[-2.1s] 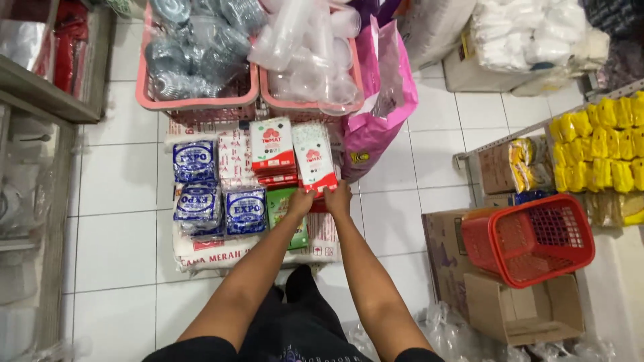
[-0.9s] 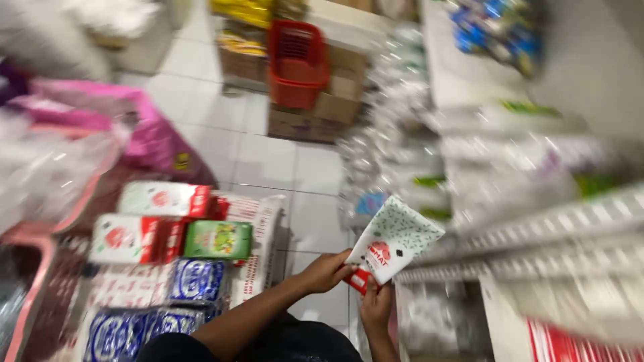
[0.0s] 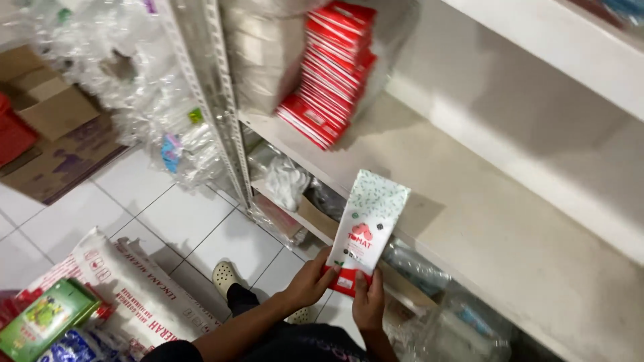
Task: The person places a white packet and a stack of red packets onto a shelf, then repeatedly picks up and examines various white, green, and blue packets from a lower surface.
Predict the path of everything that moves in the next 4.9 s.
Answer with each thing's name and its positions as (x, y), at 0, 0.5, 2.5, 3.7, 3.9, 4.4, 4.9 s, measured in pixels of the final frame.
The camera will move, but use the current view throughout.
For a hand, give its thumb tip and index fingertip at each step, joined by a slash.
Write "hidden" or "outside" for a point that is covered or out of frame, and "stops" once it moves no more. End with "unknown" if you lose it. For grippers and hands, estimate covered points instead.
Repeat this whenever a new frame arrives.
white and red Tomat packet: (366, 229) (398, 198) hidden hidden hidden hidden hidden
left hand: (338, 267)/(340, 245) (364, 228)/(369, 208) unknown
right hand: (360, 271)/(363, 259) (387, 237)/(389, 225) (418, 51)/(427, 42) (76, 302)/(81, 297) (81, 303)/(85, 295) (27, 319)/(28, 314) (46, 304)/(55, 304)

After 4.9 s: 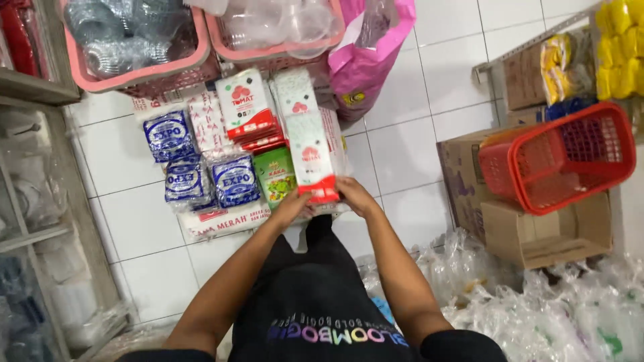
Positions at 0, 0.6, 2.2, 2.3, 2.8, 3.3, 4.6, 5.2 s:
white and red Tomat packet: (311, 158) (402, 308) hidden outside hidden hidden hidden hidden
white and red Tomat packet: (296, 96) (296, 96) (296, 96) (296, 96) (296, 96) (296, 96) (381, 235) outside
left hand: (312, 194)/(314, 191) (358, 294)/(377, 283) outside outside (359, 306)/(367, 296) (302, 169)/(298, 156) (350, 242)/(360, 225) outside
right hand: (333, 183)/(329, 188) (374, 302)/(380, 292) outside outside (339, 345)/(338, 338) (328, 186)/(335, 178) (362, 255)/(369, 244) outside

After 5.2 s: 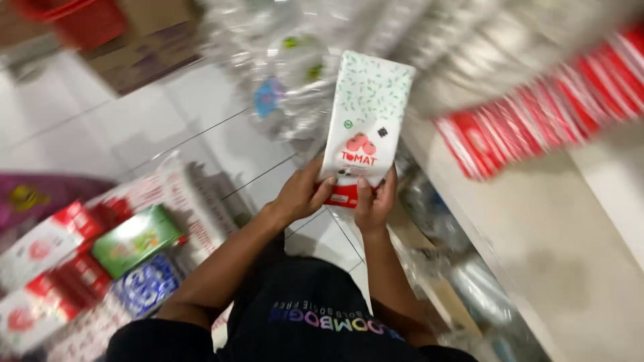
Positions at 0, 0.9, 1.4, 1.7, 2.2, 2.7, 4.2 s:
white and red Tomat packet: (364, 129) (561, 83) outside hidden hidden hidden hidden
white and red Tomat packet: (45, 246) (45, 246) (45, 246) (45, 246) (45, 246) outside (164, 169)

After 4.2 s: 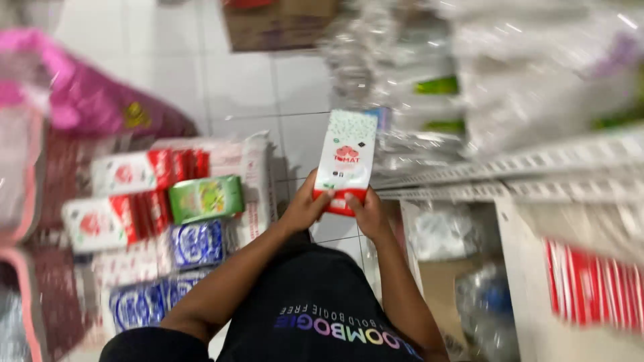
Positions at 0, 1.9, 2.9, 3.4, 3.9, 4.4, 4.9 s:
white and red Tomat packet: (131, 172) (131, 172) (131, 172) (131, 172) (119, 180) (147, 173) (225, 119)
right hand: (347, 194)/(347, 179) outside (331, 165)/(323, 166) (227, 163)/(229, 164) (169, 172)/(175, 169) (187, 168)/(194, 172) (263, 135)/(263, 140)

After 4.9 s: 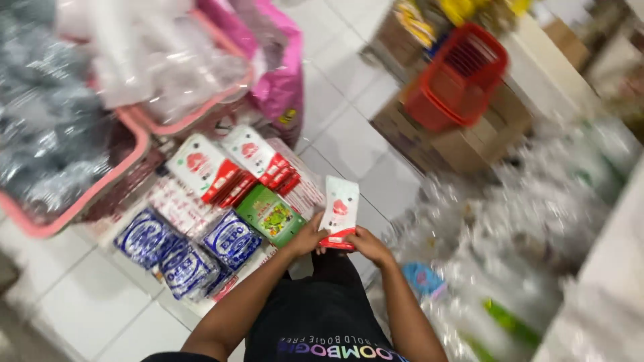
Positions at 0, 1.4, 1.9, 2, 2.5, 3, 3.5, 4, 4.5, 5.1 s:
white and red Tomat packet: (340, 212) outside outside outside hidden hidden hidden hidden hidden hidden
white and red Tomat packet: (255, 154) (255, 154) (255, 154) (255, 154) (255, 154) (255, 154) (255, 154) (255, 154) (239, 153) (307, 165)
left hand: (329, 233)/(328, 214) outside outside outside outside (334, 311)/(339, 303) (320, 252)/(322, 244) (291, 193)/(288, 184) (257, 160)/(237, 165) (309, 174)/(287, 170)
right hand: (345, 235)/(340, 235) outside outside outside outside outside/(335, 355) (362, 270)/(356, 268) (317, 194)/(314, 190) (257, 157)/(267, 154) (326, 164)/(327, 169)

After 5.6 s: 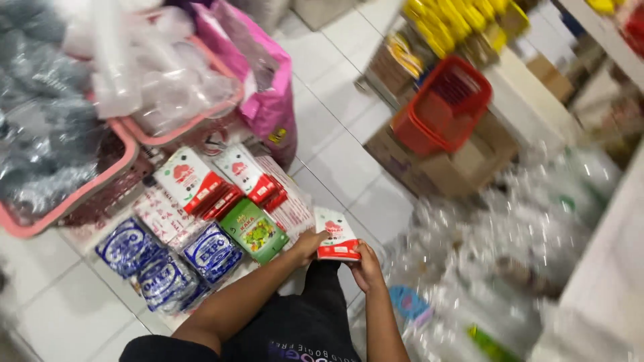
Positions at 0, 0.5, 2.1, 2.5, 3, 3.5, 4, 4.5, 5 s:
white and red Tomat packet: (336, 233) (388, 314) outside outside hidden hidden hidden hidden hidden
white and red Tomat packet: (245, 172) (245, 172) (245, 172) (245, 172) (245, 172) (245, 172) (201, 164) (261, 185) (370, 166)
left hand: (329, 236)/(332, 237) (365, 317)/(379, 292) unknown
right hand: (356, 247)/(351, 249) (381, 321)/(380, 313) outside outside (399, 334)/(395, 325) (303, 180)/(302, 177) (221, 182)/(231, 181) (282, 186)/(281, 194) (369, 189)/(359, 190)

